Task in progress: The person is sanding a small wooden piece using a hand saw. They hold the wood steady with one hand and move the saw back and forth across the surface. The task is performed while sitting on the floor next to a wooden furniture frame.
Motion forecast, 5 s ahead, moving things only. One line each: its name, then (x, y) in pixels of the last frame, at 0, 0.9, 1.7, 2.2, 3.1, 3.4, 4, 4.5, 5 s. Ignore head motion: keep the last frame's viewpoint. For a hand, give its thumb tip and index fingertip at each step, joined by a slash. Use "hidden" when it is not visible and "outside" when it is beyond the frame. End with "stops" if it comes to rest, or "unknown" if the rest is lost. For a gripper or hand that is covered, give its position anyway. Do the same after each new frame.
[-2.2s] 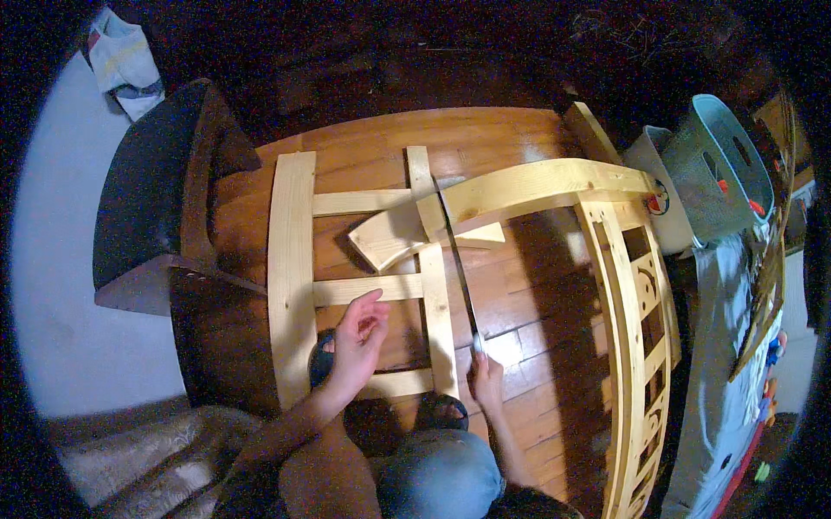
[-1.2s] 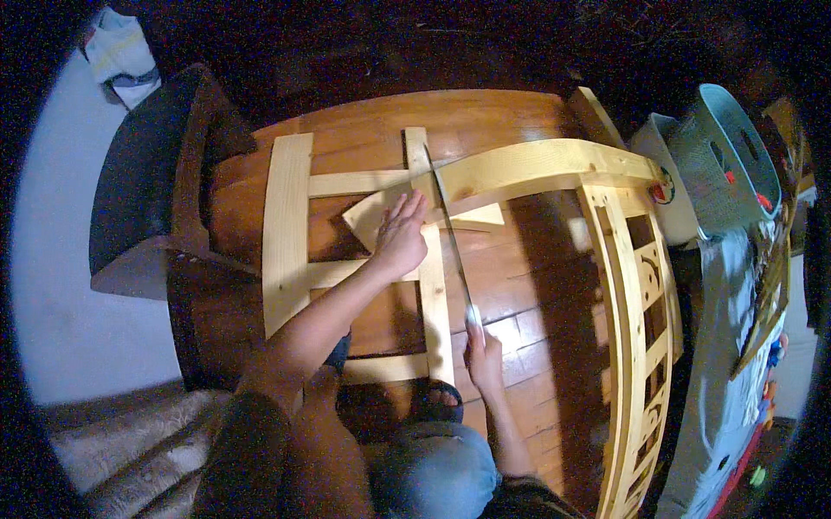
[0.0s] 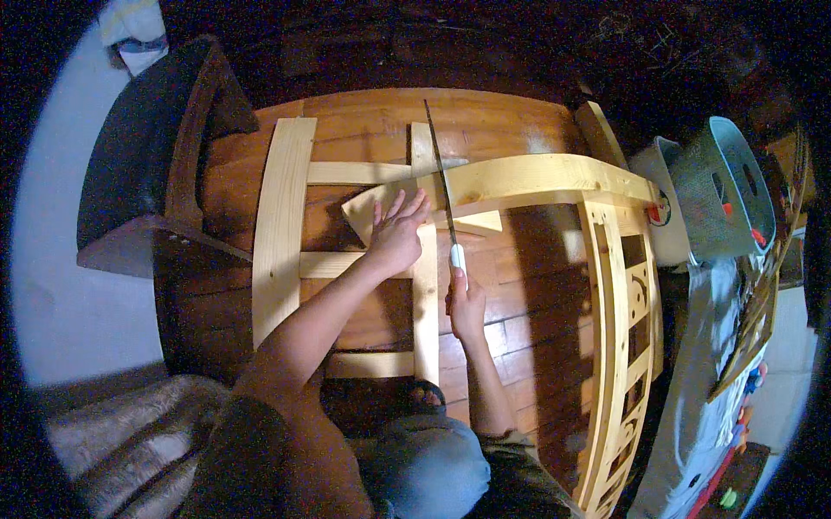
hand saw with red and white handle: (447, 205) (447, 256) (446, 239) (441, 245) (446, 241) (445, 236) (449, 249) (440, 248) (440, 250)
left hand: (408, 233)/(425, 200) (398, 229)/(421, 200) (418, 221)/(434, 195) (386, 201)/(393, 180) (366, 255)/(378, 230) (367, 259)/(385, 232) (373, 303)/(380, 263) (345, 304)/(346, 262) unknown
right hand: (458, 270)/(452, 293) (454, 314)/(446, 331) (443, 295)/(441, 303) (440, 282)/(429, 291) (441, 276)/(434, 278) (427, 287)/(432, 281) (434, 309)/(446, 291) (432, 305)/(436, 293) (431, 305)/(436, 292)

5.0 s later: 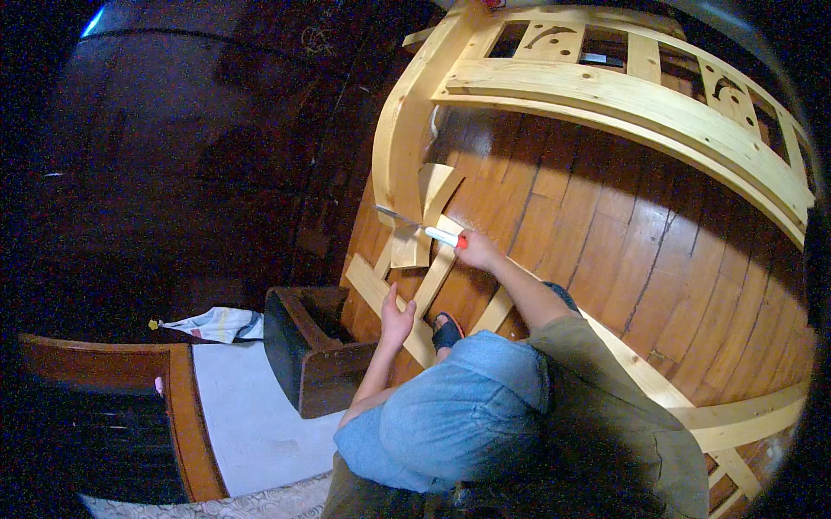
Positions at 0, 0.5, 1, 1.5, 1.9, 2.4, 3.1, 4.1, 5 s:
hand saw with red and white handle: (419, 227) (419, 227) (418, 227) (419, 227) (425, 225) (409, 209) (475, 224) (462, 230) (419, 225)
right hand: (456, 251)/(460, 241) (458, 249)/(461, 242) (455, 252)/(460, 241) (449, 246)/(463, 241) (459, 244)/(472, 246) (443, 225)/(458, 230) (514, 256)/(520, 261) (504, 256)/(513, 272) (445, 240)/(465, 249)

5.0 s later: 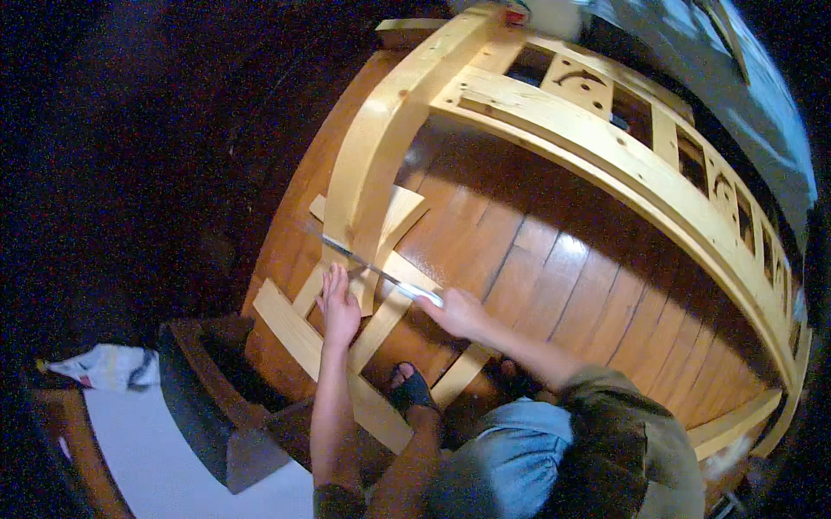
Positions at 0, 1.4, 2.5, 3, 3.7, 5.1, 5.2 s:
hand saw with red and white handle: (382, 274) (400, 292) (393, 265) (357, 255) (353, 242) (386, 245) (392, 246)
left hand: (348, 293)/(343, 264) (340, 298)/(336, 268) (358, 298)/(344, 270) (359, 295)/(347, 267) (367, 290)/(352, 260) stops
right hand: (421, 299)/(437, 308) (463, 331)/(473, 332) (453, 292)/(471, 309) (384, 271)/(415, 287) (399, 266)/(419, 283) (439, 273)/(458, 290) (447, 277)/(466, 294)

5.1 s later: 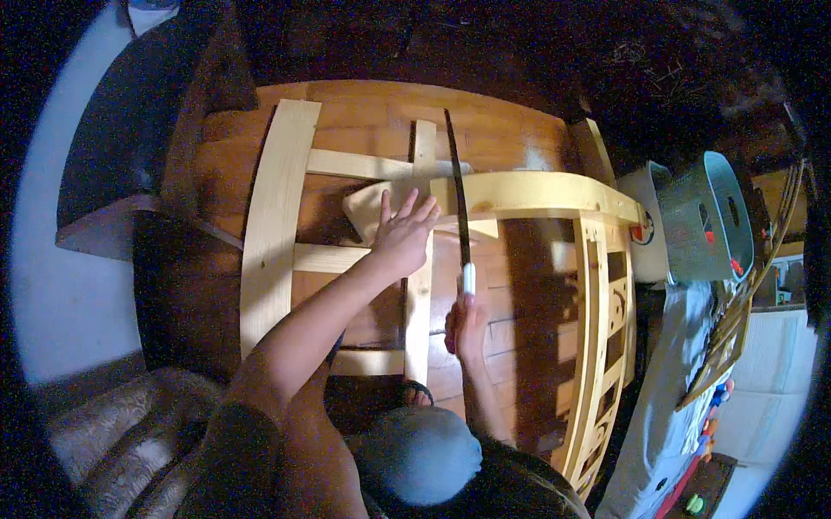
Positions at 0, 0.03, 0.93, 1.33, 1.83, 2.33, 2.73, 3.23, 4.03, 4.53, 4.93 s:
hand saw with red and white handle: (464, 234) (465, 238) (454, 240) (447, 302) (454, 294) (458, 264) (464, 199) (466, 245) (470, 270) (468, 278) (446, 269)
left hand: (416, 236)/(434, 207) (416, 236)/(435, 207) (411, 236)/(433, 205) (396, 252)/(403, 222) (393, 272)/(399, 250) (398, 279)/(401, 255) (410, 292)/(416, 267) (408, 303)/(412, 278) (417, 336)/(421, 315) (405, 320)/(407, 296) (451, 338)/(444, 338)
right hand: (472, 297)/(460, 318) (473, 306)/(461, 326) (465, 304)/(455, 326) (457, 371)/(447, 387) (457, 364)/(446, 381) (466, 332)/(457, 353) (473, 246)/(461, 276) (470, 305)/(454, 325) (485, 327)/(463, 352) (471, 333)/(456, 341) (447, 336)/(444, 334)

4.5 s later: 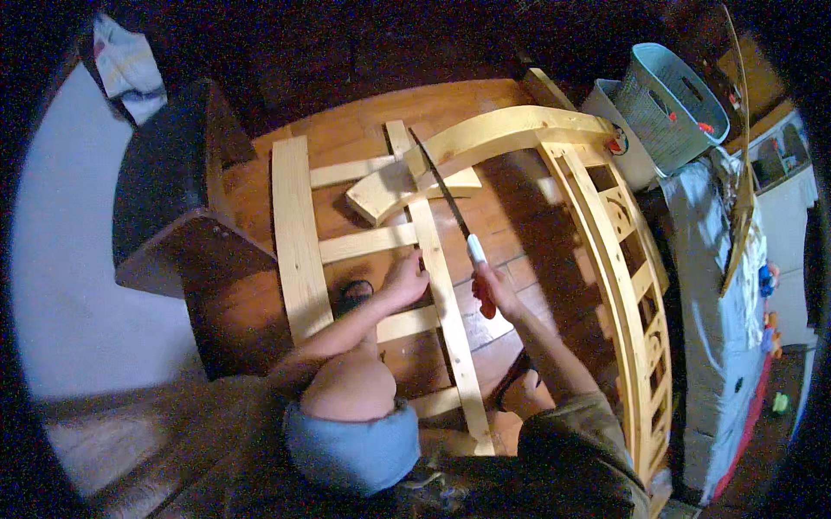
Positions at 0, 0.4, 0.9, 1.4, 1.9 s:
hand saw with red and white handle: (460, 218) (441, 218) (436, 242) (432, 216) (427, 190)
left hand: (423, 273)/(420, 255) (464, 272)/(461, 278) (475, 305)/(467, 301) (468, 272)/(458, 272) (464, 245)/(456, 252)
right hand: (478, 261)/(471, 276) (459, 270)/(459, 274) (462, 297)/(459, 296) (449, 266)/(446, 270) (446, 240)/(444, 258)

